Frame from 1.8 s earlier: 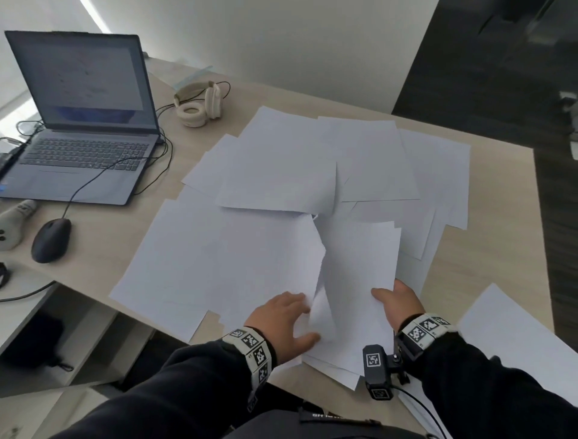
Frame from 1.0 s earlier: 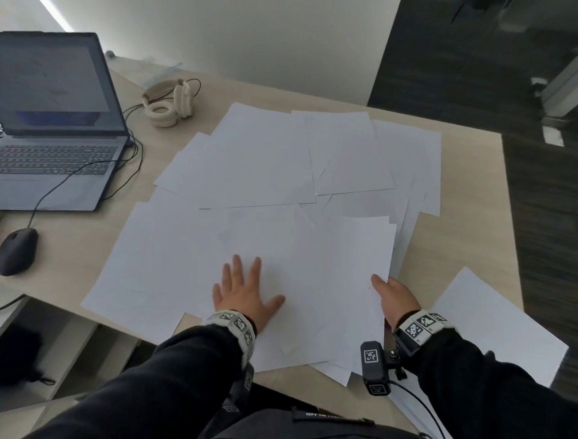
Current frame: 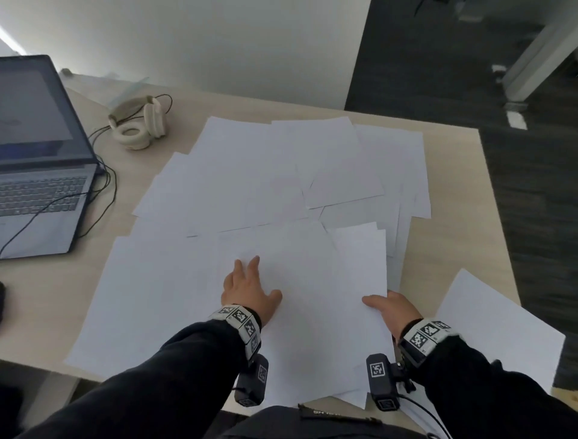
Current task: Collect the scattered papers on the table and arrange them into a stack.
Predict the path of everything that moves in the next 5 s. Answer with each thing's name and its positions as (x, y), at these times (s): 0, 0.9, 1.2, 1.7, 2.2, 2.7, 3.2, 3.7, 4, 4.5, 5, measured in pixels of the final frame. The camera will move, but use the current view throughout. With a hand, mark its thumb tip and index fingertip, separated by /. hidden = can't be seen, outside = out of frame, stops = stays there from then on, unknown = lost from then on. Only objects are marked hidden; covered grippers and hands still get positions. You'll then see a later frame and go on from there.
bundle of white paper sheets: (339, 303) (366, 288) (366, 282) (377, 291) (376, 292) (361, 301) (363, 297) (357, 291) (347, 294) (328, 286) (362, 292)
left hand: (276, 289)/(255, 254) (251, 252)/(249, 221) (253, 237)/(245, 221) (307, 255)/(292, 202) (286, 221)/(286, 210) (270, 257)/(286, 248) (261, 289)/(290, 243) (288, 261)/(286, 227) (277, 287)/(295, 249) (278, 307)/(310, 274) (274, 272)/(267, 231)
right hand: (361, 301)/(359, 300) (400, 297)/(402, 293) (394, 289)/(397, 286) (406, 300)/(408, 295) (408, 301)/(411, 298) (403, 298)/(405, 296) (388, 304)/(395, 303) (382, 302)/(388, 296) (384, 306)/(381, 299) (358, 298)/(362, 291) (404, 309)/(409, 303)

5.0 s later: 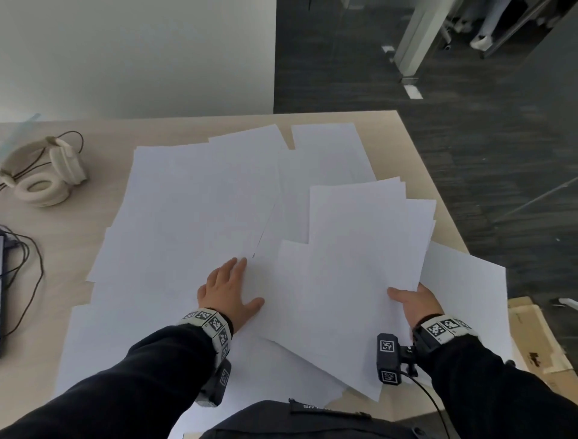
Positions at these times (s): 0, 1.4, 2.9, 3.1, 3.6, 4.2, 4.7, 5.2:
bundle of white paper sheets: (348, 285) (333, 290) (352, 268) (331, 287) (322, 292) (374, 189) (357, 231) (356, 255)
left hand: (262, 295)/(242, 256) (268, 284)/(268, 282) (289, 275)/(292, 285) (274, 276)/(281, 286) (287, 299)/(282, 299) (315, 229)/(313, 227) (304, 253)/(303, 239) (312, 251)/(310, 231)
right hand: (388, 289)/(390, 282) (382, 302)/(381, 299) (390, 287)/(388, 277) (372, 297)/(370, 288) (353, 309)/(352, 299) (395, 262)/(392, 253) (390, 270)/(398, 266) (385, 276)/(390, 256)

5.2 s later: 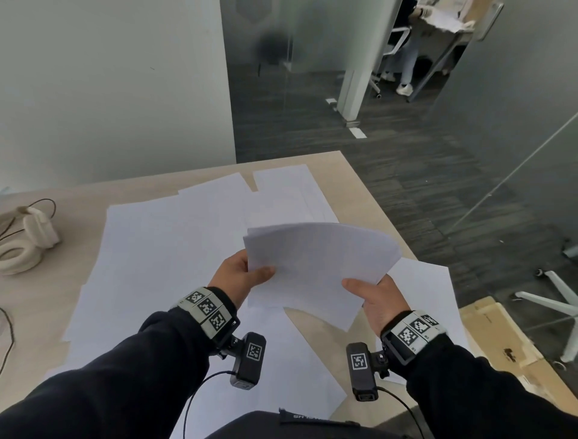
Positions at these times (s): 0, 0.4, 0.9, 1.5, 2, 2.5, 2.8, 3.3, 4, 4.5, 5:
bundle of white paper sheets: (314, 270) (321, 278) (326, 290) (381, 288) (418, 319) (422, 319) (421, 314) (415, 305) (409, 288) stops
bundle of white paper sheets: (280, 208) (280, 208) (280, 208) (280, 208) (280, 208) (280, 208) (280, 208) (280, 208) (280, 208) (280, 208) (294, 247)
left hand: (276, 271)/(274, 255) (285, 289)/(284, 277) (293, 306)/(287, 290) (355, 283)/(351, 279) (382, 307)/(377, 301) (395, 303)/(390, 294) (400, 304)/(399, 295) (391, 295)/(390, 290) (303, 302)/(303, 297) (271, 275)/(260, 249) (280, 299)/(274, 262)
right hand: (341, 284)/(342, 267) (345, 292)/(347, 275) (346, 303)/(352, 290) (413, 303)/(407, 289) (457, 318)/(472, 332) (454, 297)/(448, 294) (444, 296)/(439, 283) (446, 293)/(439, 285) (366, 264)/(360, 260) (335, 249)/(335, 246) (329, 245)/(333, 250)

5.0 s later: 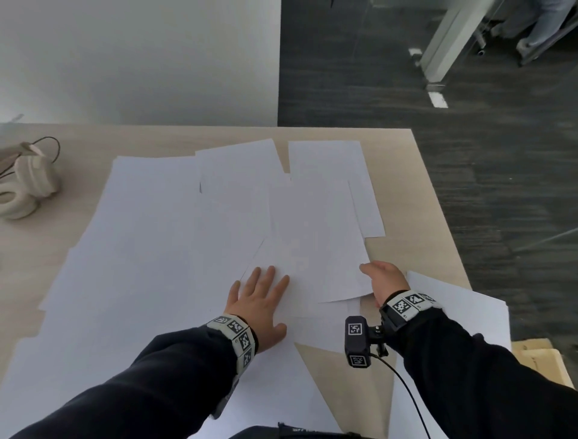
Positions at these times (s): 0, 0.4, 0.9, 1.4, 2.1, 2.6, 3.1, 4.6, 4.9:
bundle of white paper sheets: (318, 253) (326, 262) (329, 263) (357, 244) (281, 263) (260, 265) (289, 271) (372, 276) (377, 268)
white paper sheet: (334, 181) (334, 181) (334, 181) (334, 181) (334, 181) (351, 192) (318, 235) hidden hidden
left hand: (282, 322)/(285, 273) (279, 317)/(276, 269) (282, 306)/(269, 268) (273, 289)/(264, 271) (255, 278)/(255, 277) (238, 276)/(236, 276) (261, 270)/(265, 277) (347, 317)/(339, 294) (347, 308)/(347, 304)
right hand: (362, 265)/(366, 269) (363, 276)/(361, 273) (375, 279)/(368, 278) (401, 271)/(394, 267) (358, 241)/(354, 245) (336, 244)/(351, 221) (316, 297)/(317, 267) (412, 310)/(408, 302) (424, 304)/(417, 307)

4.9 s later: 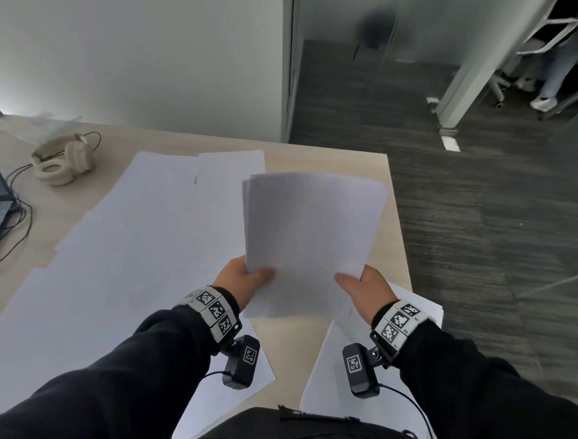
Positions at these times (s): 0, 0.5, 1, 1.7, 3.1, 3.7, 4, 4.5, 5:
bundle of white paper sheets: (307, 244) (379, 352) stops
bundle of white paper sheets: (154, 330) (154, 330) (154, 330) (154, 330) (134, 348) (138, 344) (139, 344) (137, 348) (158, 336)
left hand: (272, 268)/(273, 266) (348, 340)/(350, 325) (331, 330)/(327, 327) (156, 353)/(144, 322) (81, 343)/(60, 303) (94, 328)/(81, 299) (98, 318)/(88, 303) (106, 312)/(100, 307) (94, 305)/(78, 313)
right hand: (338, 275)/(332, 277) (428, 338)/(421, 333) (449, 359)/(449, 352) (274, 308)/(272, 306) (190, 320)/(227, 304) (197, 307)/(224, 298) (194, 309)/(223, 304) (192, 329)/(198, 325) (233, 325)/(236, 332)

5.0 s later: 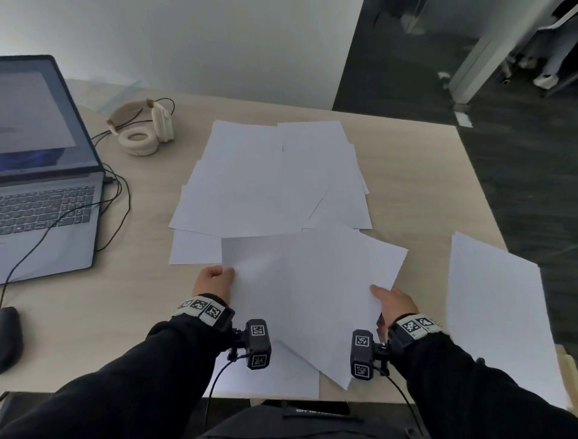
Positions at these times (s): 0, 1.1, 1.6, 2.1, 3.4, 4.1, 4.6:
bundle of white paper sheets: (307, 299) (323, 298) (348, 310) (346, 317) (427, 259) (486, 224) (515, 234)
left hand: (232, 273)/(227, 280) (260, 292)/(257, 273) (290, 308)/(281, 265) (309, 318)/(318, 282) (365, 245)/(352, 224) (414, 233)/(409, 216) (452, 233)/(435, 223)
right hand: (368, 287)/(368, 293) (361, 291)/(362, 288) (397, 313)/(398, 312) (382, 305)/(381, 307) (456, 260)/(455, 248) (471, 253)/(466, 249) (503, 260)/(494, 244)

